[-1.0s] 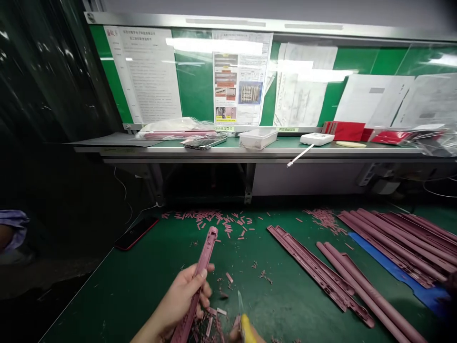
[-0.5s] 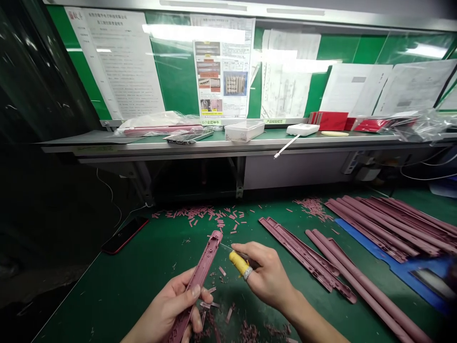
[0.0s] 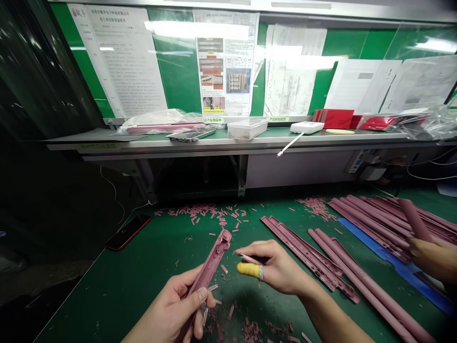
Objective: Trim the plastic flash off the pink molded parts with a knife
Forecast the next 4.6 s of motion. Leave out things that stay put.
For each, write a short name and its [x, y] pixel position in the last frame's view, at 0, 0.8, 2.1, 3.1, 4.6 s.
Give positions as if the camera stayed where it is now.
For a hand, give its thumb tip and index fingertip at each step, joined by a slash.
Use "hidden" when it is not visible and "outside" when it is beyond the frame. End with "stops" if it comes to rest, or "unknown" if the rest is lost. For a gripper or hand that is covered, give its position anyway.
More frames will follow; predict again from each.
long pink molded part: [203, 282] [197, 275] hidden [213, 271] [208, 273]
slim trimming knife: [250, 259] [251, 259] [278, 265] [261, 240] [242, 235]
left hand: [214, 288]/[221, 284] [198, 282]/[207, 259] unknown
right hand: [242, 271]/[236, 262] [246, 259]/[238, 259] [268, 260]/[275, 269] [260, 248]/[249, 242] [227, 245]/[234, 239]

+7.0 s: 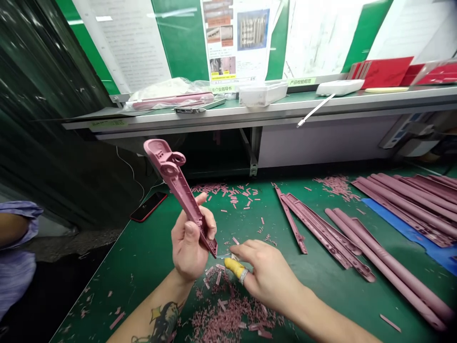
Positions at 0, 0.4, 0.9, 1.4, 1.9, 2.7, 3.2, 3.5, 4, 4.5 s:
long pink molded part: [183, 195] [190, 213] [132, 196] [196, 205] [195, 223] [189, 205] [179, 236] [177, 246] [185, 267] [206, 265]
slim trimming knife: [237, 257] [238, 250] [252, 247] [248, 256] [269, 235] [255, 248] [259, 248] [260, 241] [259, 241] [255, 237]
left hand: [189, 219]/[203, 194] [210, 249]/[219, 215] [159, 233]/[185, 197] [193, 203]/[181, 185] [216, 243]/[234, 229] [216, 242]/[241, 241] [209, 252]/[234, 236] [213, 254]/[233, 235] [222, 263]/[233, 233] [227, 259]/[232, 229]
right hand: [238, 263]/[230, 254] [247, 258]/[233, 247] [241, 254]/[236, 249] [228, 258]/[225, 251] [270, 240]/[259, 244] [243, 247]/[252, 250] [254, 244]/[255, 250] [251, 240]/[252, 241] [253, 237]/[251, 241] [246, 233]/[247, 237]

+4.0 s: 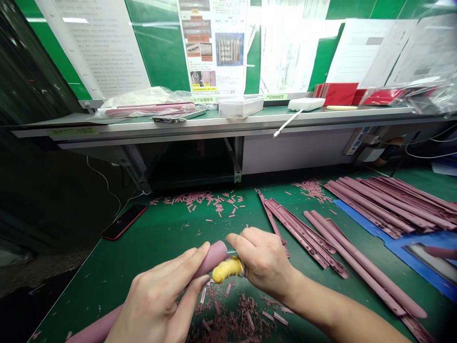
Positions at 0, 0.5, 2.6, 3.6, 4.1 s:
long pink molded part: [157, 293] [182, 288] hidden [306, 226] [300, 224]
slim trimming knife: [240, 252] [237, 248] [392, 279] outside [401, 252]
pair of long pink molded parts: [356, 260] [356, 260] [350, 246] [395, 274] [362, 238]
right hand: [233, 249]/[233, 253] [227, 245]/[230, 249] [386, 290]/[387, 271] [436, 293]/[427, 292] [415, 256]/[406, 249]

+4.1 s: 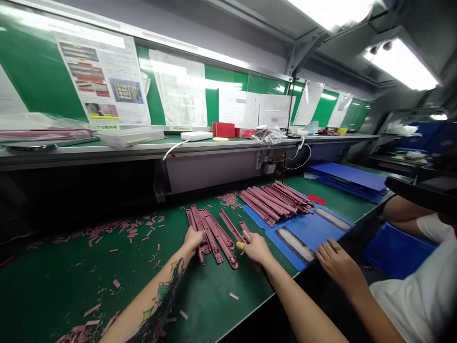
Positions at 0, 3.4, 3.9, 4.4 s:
small heap of pink plastic scraps: [229, 200] hidden [139, 254] [139, 257]
right hand: [250, 238]/[251, 234] [205, 197]/[208, 193] [142, 248]/[141, 235] [201, 186]/[207, 188]

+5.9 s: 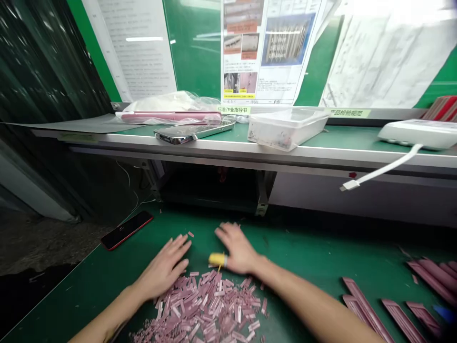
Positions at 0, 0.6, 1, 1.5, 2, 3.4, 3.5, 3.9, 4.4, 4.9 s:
slim trimming knife: hidden outside outside outside outside [216, 212] [211, 196] hidden outside outside
long pink molded part: hidden hidden [212, 175] [212, 175] hidden [208, 181] [195, 206] outside outside outside
loose pink plastic scraps: [207, 303] outside outside outside outside outside stops
left hand: [187, 263]/[192, 242] [164, 295]/[176, 272] outside outside outside unknown
right hand: [213, 267]/[216, 234] [214, 295]/[219, 257] [163, 335]/[190, 281] outside outside [205, 175]/[209, 173] [193, 198]/[195, 204] unknown

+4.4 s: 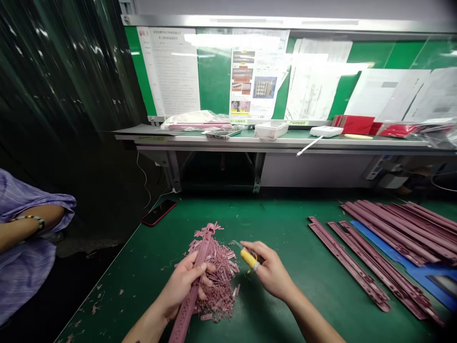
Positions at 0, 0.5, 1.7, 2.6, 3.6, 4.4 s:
slim trimming knife: [250, 252] [258, 242] [278, 256] [279, 241] [280, 238] [267, 229]
long pink molded part: [193, 286] [217, 277] [223, 252] [215, 233] [219, 259] [227, 254]
left hand: [210, 261]/[209, 257] [230, 261]/[229, 253] [229, 252]/[234, 237] [222, 244]/[248, 232] [232, 265]/[246, 242] [228, 229]/[227, 226]
right hand: [246, 254]/[240, 244] [257, 249]/[249, 238] [270, 244]/[260, 249] [264, 240]/[269, 246] [265, 246]/[269, 242] [264, 231]/[252, 226]

